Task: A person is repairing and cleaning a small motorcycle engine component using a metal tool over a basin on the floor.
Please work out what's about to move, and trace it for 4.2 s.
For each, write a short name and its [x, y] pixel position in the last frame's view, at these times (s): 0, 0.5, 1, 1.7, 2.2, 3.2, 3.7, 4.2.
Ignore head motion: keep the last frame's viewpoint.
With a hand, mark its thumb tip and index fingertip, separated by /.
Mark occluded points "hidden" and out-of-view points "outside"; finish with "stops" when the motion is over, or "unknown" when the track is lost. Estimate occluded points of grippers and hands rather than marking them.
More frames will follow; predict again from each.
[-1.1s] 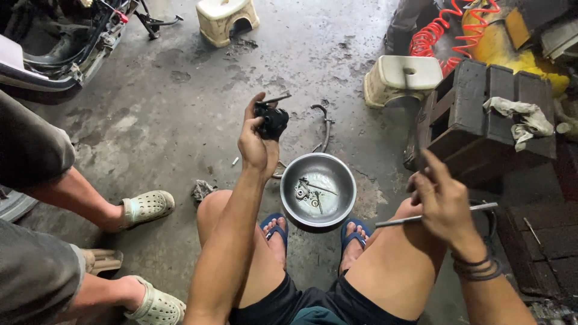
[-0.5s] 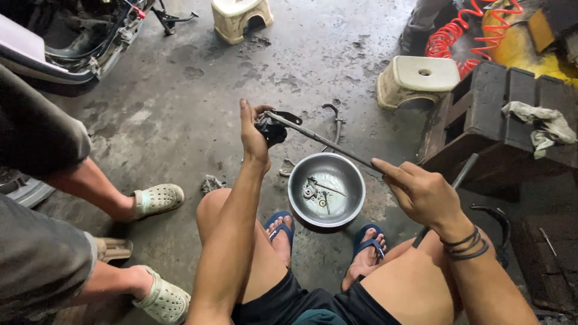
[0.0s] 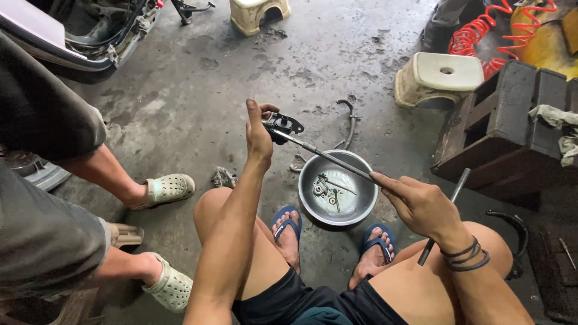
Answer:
small black engine component: [280, 127] [282, 126] [292, 130] [304, 131] [305, 132] [280, 121] [278, 124] [271, 128]
metal T-handle socket wrench: [359, 172] [362, 173] [368, 178] [380, 175] [379, 178] [374, 170] [376, 170] [363, 172]
left hand: [248, 102]/[274, 111] [256, 102]/[278, 110] [283, 118]/[293, 113] [295, 121]/[307, 117] [290, 119]/[301, 118] [261, 111]/[273, 105] [259, 113]/[270, 110] [259, 113]/[270, 113]
right hand: [387, 190]/[373, 177] [389, 191]/[375, 177] [388, 185]/[376, 184] [398, 190]/[401, 189] [441, 193]/[446, 212] [461, 199]/[470, 206] [468, 196]/[484, 210] [431, 210]/[396, 200]

